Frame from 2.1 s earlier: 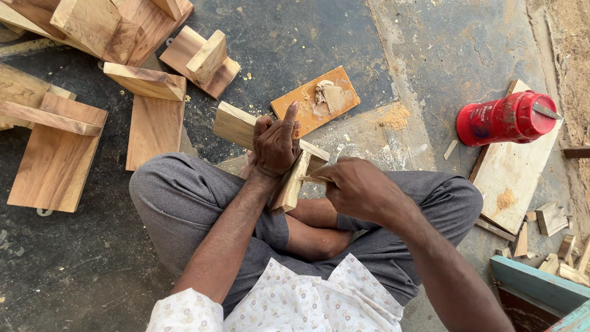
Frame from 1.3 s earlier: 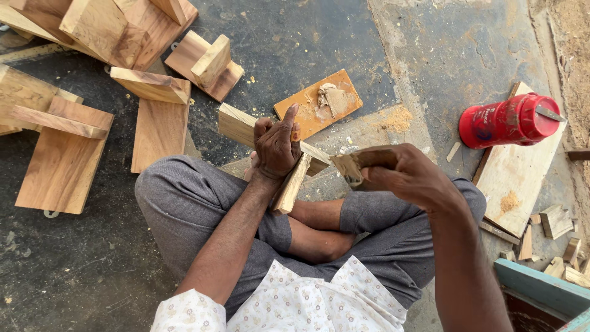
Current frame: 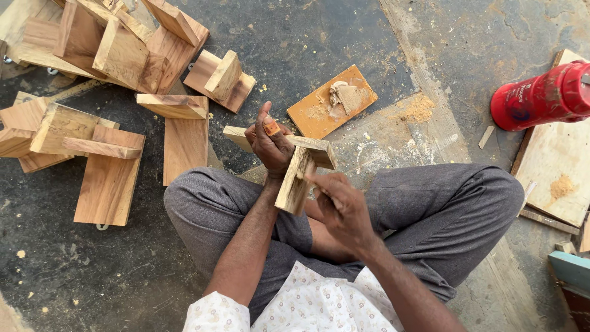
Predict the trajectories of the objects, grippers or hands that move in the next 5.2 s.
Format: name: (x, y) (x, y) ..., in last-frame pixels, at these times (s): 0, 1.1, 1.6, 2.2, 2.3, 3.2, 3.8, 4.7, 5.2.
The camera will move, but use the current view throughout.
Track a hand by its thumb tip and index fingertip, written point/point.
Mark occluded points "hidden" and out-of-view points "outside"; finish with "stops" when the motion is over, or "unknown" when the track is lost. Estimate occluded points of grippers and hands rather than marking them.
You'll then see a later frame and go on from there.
pale wooden wall shelf with metal hanger: (297, 161) (274, 169) (269, 161) (280, 167) (278, 167) (290, 166) (288, 162) (302, 161) (276, 157)
flat metal putty scraper: (320, 189) (381, 176) (383, 164) (373, 179) (368, 181) (348, 175) (351, 174) (327, 166) (413, 191)
left hand: (274, 120)/(269, 101) (224, 116)/(240, 104) (247, 113)/(275, 106) (256, 103)/(280, 104) (257, 104)/(278, 103) (265, 101)/(287, 104) (263, 100)/(287, 101) (267, 104)/(285, 102) (270, 96)/(303, 94)
right hand: (315, 194)/(306, 176) (392, 175)/(392, 156) (385, 172)/(391, 150) (374, 190)/(374, 176) (369, 193)/(371, 177) (374, 201)/(339, 172) (379, 194)/(336, 161) (332, 180)/(322, 162) (418, 195)/(411, 174)

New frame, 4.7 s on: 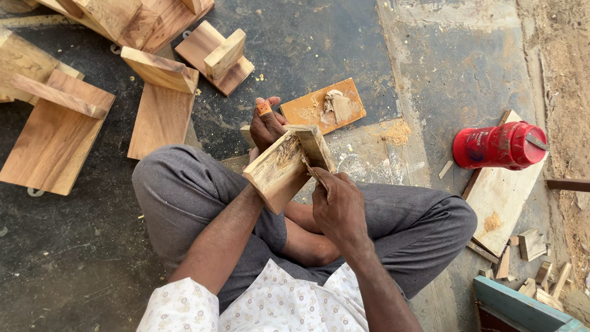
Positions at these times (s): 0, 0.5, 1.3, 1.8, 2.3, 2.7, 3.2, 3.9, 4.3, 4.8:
pale wooden wall shelf with metal hanger: (286, 164) (260, 155) (283, 165) (261, 188) (284, 150) (295, 152) (278, 139) stops
flat metal putty scraper: (315, 173) (391, 211) (332, 198) (332, 200) (313, 183) (282, 183) (360, 153) (322, 137) (327, 136) (335, 118)
left hand: (264, 100)/(280, 102) (269, 92)/(300, 99) (285, 129)/(311, 137) (268, 161)/(282, 163) (278, 138)/(293, 140) (228, 153)/(257, 156) (221, 136)/(238, 136) (215, 135)/(228, 134) stops
right hand: (318, 187)/(311, 169) (395, 214)/(391, 194) (339, 196)/(336, 180) (341, 200)/(333, 185) (319, 186)/(313, 172) (293, 179)/(282, 162) (355, 158)/(361, 142) (336, 144)/(315, 128) (342, 137)/(319, 128) (345, 125)/(324, 120)

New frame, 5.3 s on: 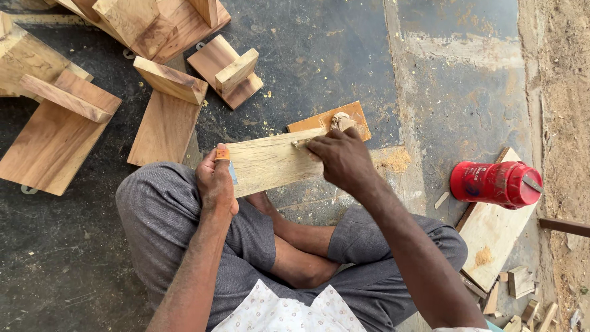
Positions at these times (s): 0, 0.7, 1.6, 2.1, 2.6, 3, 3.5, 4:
pale wooden wall shelf with metal hanger: (277, 161) (277, 161) (285, 158) (281, 159) (285, 155) (283, 156) (288, 156) (292, 153)
flat metal putty scraper: (312, 145) (300, 151) (314, 152) (286, 148) (281, 163) (273, 148) (265, 156) (249, 166)
left hand: (222, 145)/(237, 150) (226, 145)/(241, 148) (231, 142)/(246, 148) (230, 142)/(246, 149) (224, 146)/(247, 145) (208, 149)/(251, 141) (208, 150)/(253, 141) (211, 152)/(253, 146)
right hand: (333, 153)/(314, 142) (320, 161)/(300, 151) (320, 160)/(299, 151) (307, 156)/(286, 145) (293, 167)/(272, 155) (284, 161)/(264, 148) (275, 170)/(257, 153) (267, 171)/(246, 154)

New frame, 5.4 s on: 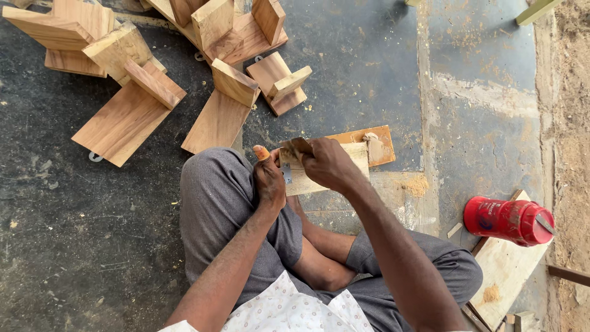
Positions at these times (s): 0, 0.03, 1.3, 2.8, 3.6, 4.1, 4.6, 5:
flat metal putty scraper: (297, 148) (295, 152) (307, 187) (316, 166) (308, 176) (308, 182) (307, 171) (306, 168)
left hand: (263, 148)/(289, 150) (262, 147)/(289, 149) (253, 149)/(290, 148) (266, 142)/(282, 160) (257, 144)/(290, 154) (258, 143)/(289, 150) stops
right hand: (309, 153)/(295, 143) (309, 155)/(297, 146) (322, 191)/(303, 176) (338, 176)/(317, 166) (325, 182)/(305, 164) (326, 181)/(306, 175) (322, 184)/(304, 174) (325, 176)/(301, 173)

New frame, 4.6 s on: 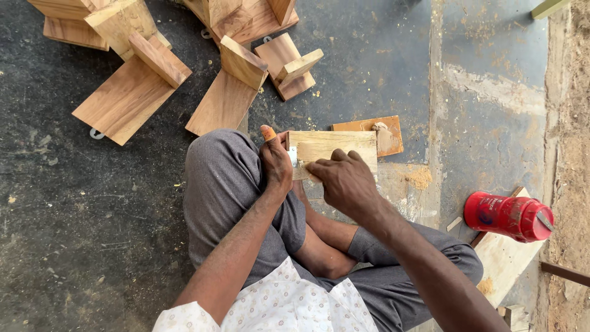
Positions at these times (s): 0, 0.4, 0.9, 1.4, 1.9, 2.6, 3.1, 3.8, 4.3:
pale wooden wall shelf with metal hanger: (332, 152) (329, 154) (329, 154) (326, 155) (325, 158) (324, 159) (328, 157) (317, 161) (316, 160)
flat metal putty scraper: (313, 159) (312, 156) (313, 148) (321, 141) (372, 150) (365, 134) (370, 142) (376, 155) (382, 155)
left hand: (265, 127)/(296, 134) (268, 128)/(295, 133) (265, 129)/(293, 132) (266, 128)/(295, 134) (268, 131)/(291, 140) (274, 130)/(285, 153) (274, 129)/(284, 153) (264, 129)/(277, 152) (263, 129)/(274, 146)
right hand: (328, 172)/(310, 161) (331, 165)/(307, 160) (332, 155)/(309, 148) (333, 151)/(312, 146) (373, 158)/(366, 140) (370, 144)/(363, 142) (373, 150)/(364, 142) (386, 160)/(372, 151) (383, 164)/(373, 157)

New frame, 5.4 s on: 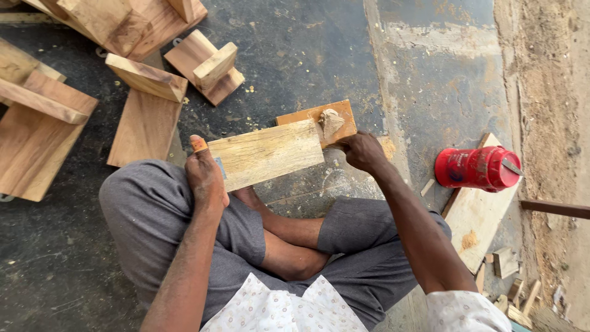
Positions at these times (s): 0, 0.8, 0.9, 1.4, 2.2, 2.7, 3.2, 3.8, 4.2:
pale wooden wall shelf with metal hanger: (265, 154) (265, 153) (265, 153) (271, 150) (275, 146) (272, 147) (277, 146) (278, 150) (276, 145)
flat metal putty scraper: (339, 145) (292, 129) (290, 137) (283, 141) (285, 146) (263, 132) (338, 125) (245, 135) (276, 133)
left hand: (197, 137)/(222, 155) (197, 135)/(226, 152) (198, 134)/(226, 151) (198, 133)/(230, 144) (209, 126)/(234, 148) (200, 128)/(236, 141) (198, 128)/(239, 137) (179, 136)/(242, 124) (202, 129)/(243, 138)
right hand: (347, 141)/(338, 138) (311, 140)/(293, 132) (307, 145)/(287, 138) (294, 147)/(280, 131) (287, 159)/(270, 152) (276, 144)/(258, 141) (337, 123)/(336, 126) (259, 130)/(246, 124) (284, 142)/(270, 127)

